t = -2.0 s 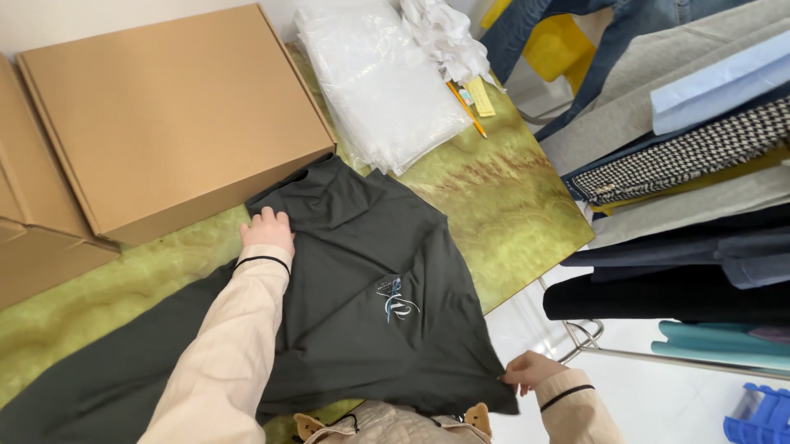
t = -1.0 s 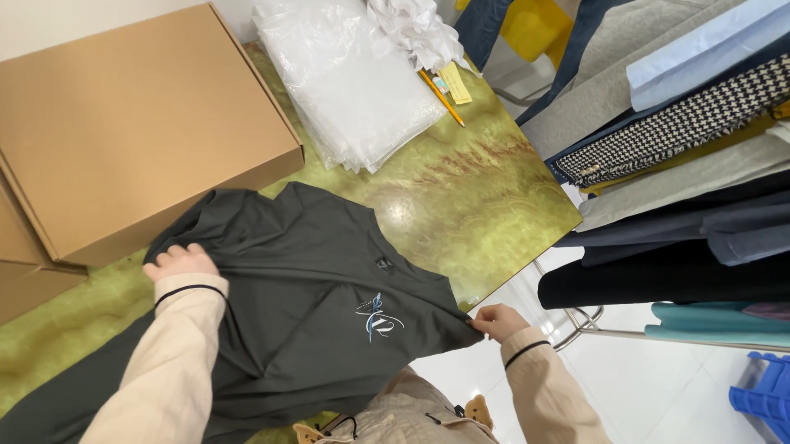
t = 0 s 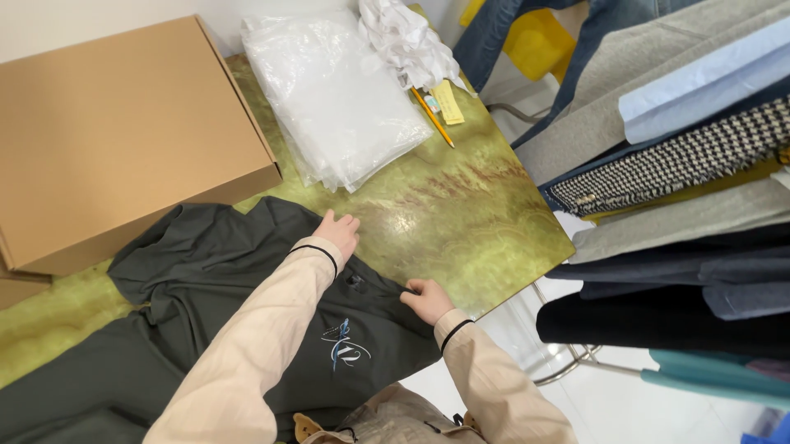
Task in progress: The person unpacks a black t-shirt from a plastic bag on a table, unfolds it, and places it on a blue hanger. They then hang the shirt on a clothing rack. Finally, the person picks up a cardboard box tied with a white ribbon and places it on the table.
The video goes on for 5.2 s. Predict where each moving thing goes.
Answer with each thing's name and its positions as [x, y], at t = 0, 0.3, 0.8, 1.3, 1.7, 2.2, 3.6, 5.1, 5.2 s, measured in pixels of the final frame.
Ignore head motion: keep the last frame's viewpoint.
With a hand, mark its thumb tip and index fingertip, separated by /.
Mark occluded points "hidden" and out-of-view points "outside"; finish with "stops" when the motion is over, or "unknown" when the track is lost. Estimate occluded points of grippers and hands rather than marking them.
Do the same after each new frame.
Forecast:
black t-shirt: [204, 314] [191, 335] [172, 392] outside outside outside outside outside outside
left hand: [352, 243]/[350, 243] [332, 251]/[331, 251] [290, 294]/[298, 270] [265, 443]/outside outside outside [598, 367]/[604, 358] outside outside
right hand: [400, 297]/[406, 300] [394, 295]/[402, 299] [392, 317]/[401, 305] [444, 375]/[441, 358] [529, 423]/[521, 413] [691, 399]/[688, 391] outside outside outside

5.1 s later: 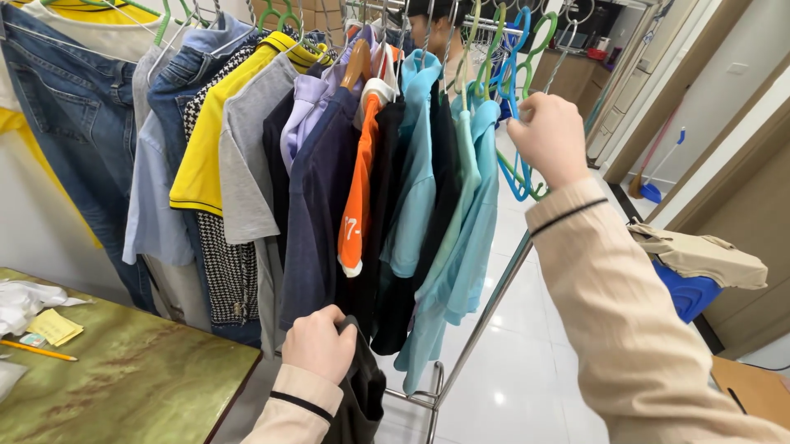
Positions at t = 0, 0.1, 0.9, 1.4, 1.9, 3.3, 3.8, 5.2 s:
blue plastic hanger: [512, 99] [513, 98] [504, 83] [500, 74] [502, 76] [517, 94] [519, 88] [513, 109]
left hand: [346, 328]/[344, 331] [341, 329]/[340, 333] [332, 329]/[331, 330] [325, 333]/[327, 334] [328, 330]/[329, 332] [344, 337]/[348, 338] [347, 340]/[351, 341] [343, 341]/[348, 345]
right hand: [516, 119]/[519, 113] [514, 121]/[525, 114] [504, 127]/[509, 134] [510, 122]/[506, 131] [502, 116]/[507, 122] [525, 132]/[521, 142] [522, 125]/[523, 141] [509, 137]/[522, 163]

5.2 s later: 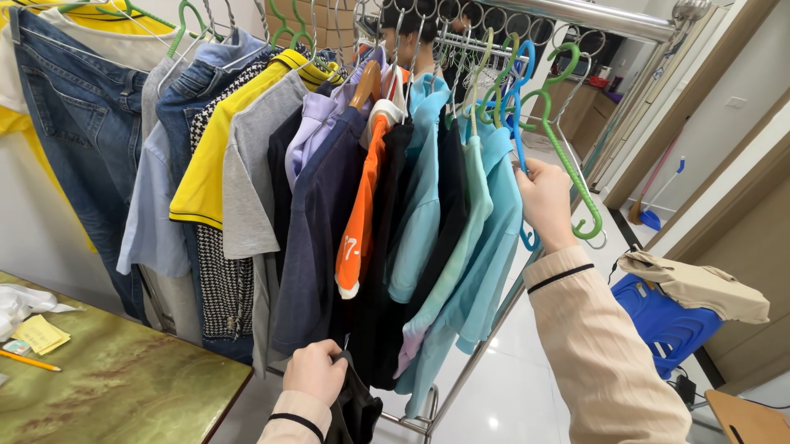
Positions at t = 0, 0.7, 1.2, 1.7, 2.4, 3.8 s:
black t-shirt: [354, 407] [359, 416] [360, 424] [362, 443] outside outside
blue plastic hanger: [518, 136] [511, 177] [512, 254] [511, 228] [525, 261] outside
left hand: [336, 363]/[341, 367] [340, 370]/[345, 371] [342, 373]/[347, 372] [346, 380]/[347, 376] [348, 399]/[350, 399] outside
right hand: [514, 163]/[526, 189] [514, 201]/[510, 220] [508, 245]/[506, 261] [515, 246]/[502, 246] [526, 286]/[523, 295] outside

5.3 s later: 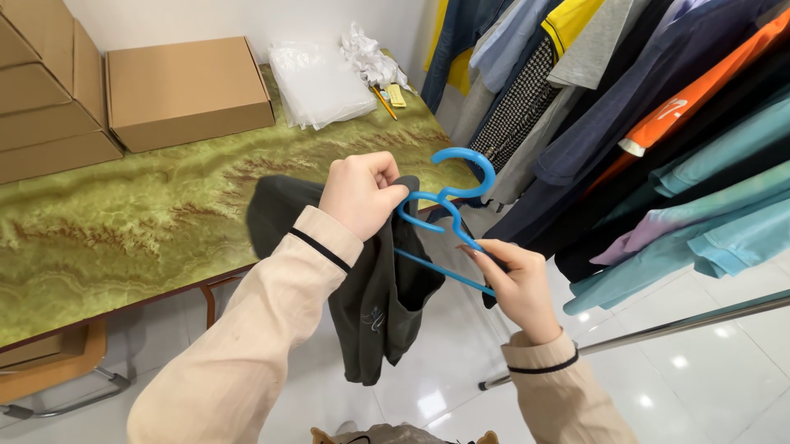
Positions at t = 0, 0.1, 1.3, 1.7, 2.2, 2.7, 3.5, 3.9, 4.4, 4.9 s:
black t-shirt: [377, 296] [378, 295] [379, 296] [367, 287] [369, 282] [375, 285] [405, 299] [409, 298] [414, 303] [453, 282]
blue plastic hanger: [444, 222] [446, 221] [450, 210] [394, 214] [344, 223] [337, 228] [409, 238] [411, 243] [456, 233] [509, 205]
left hand: [395, 190]/[394, 191] [401, 190]/[397, 191] [407, 207]/[400, 208] [363, 218]/[357, 221] [319, 234]/[319, 236] [314, 238]/[314, 240] [375, 243]/[375, 249] [388, 246]/[385, 246] [319, 257]/[315, 240] [348, 226]/[335, 230]
right hand: [470, 250]/[462, 247] [469, 249]/[461, 246] [424, 256]/[431, 235] [444, 247]/[441, 253] [485, 228]/[482, 232] [490, 228]/[488, 237] [466, 243]/[469, 241] [463, 262]/[472, 276] [520, 254]/[529, 270] [542, 268]/[539, 280]

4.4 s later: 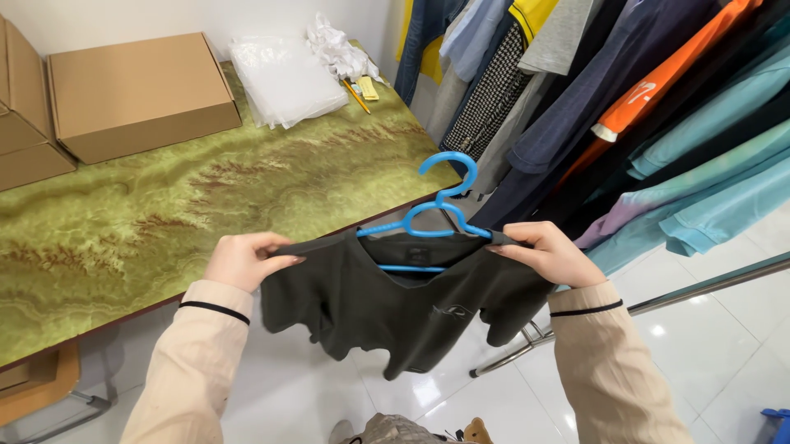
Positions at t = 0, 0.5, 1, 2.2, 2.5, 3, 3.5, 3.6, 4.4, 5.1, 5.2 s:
black t-shirt: [395, 302] [433, 278] [419, 292] [775, 278] outside outside outside outside [779, 233] hidden hidden
blue plastic hanger: [432, 228] [483, 197] [444, 215] outside outside outside outside outside outside hidden hidden
left hand: [295, 261]/[290, 243] [324, 227]/[311, 231] [434, 267]/[425, 273] [761, 235]/[728, 250] outside outside outside outside [654, 218]/[662, 175] [211, 330]/[182, 317] [169, 340]/[139, 331]
right hand: [499, 245]/[509, 260] [521, 257]/[518, 270] [419, 301]/[424, 290] outside outside outside outside outside [763, 218]/outside [284, 279]/[295, 238] [238, 284]/[246, 243]

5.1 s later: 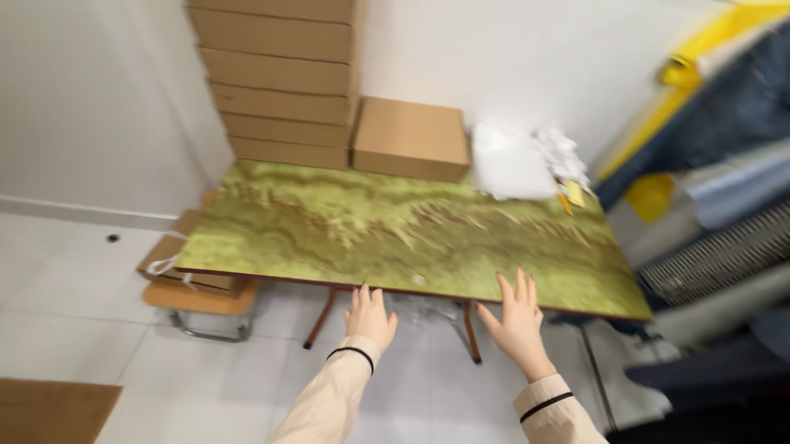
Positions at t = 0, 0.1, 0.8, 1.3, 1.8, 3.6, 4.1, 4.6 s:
cardboard box with white ribbon: [179, 257] [179, 257] [179, 257] [179, 257] [179, 257] [151, 228] [74, 139] [205, 208]
left hand: [394, 316]/[379, 294] [365, 306]/[348, 288] [233, 276]/[213, 275] [154, 273]/[135, 272] [120, 254]/[108, 255] [89, 215]/[94, 221] unknown
right hand: [477, 307]/[499, 279] [441, 292]/[458, 264] [279, 226]/[281, 209] [169, 217]/[169, 210] [187, 234]/[212, 236] [178, 225]/[193, 232] [109, 144]/[140, 150] [226, 227]/[256, 233]

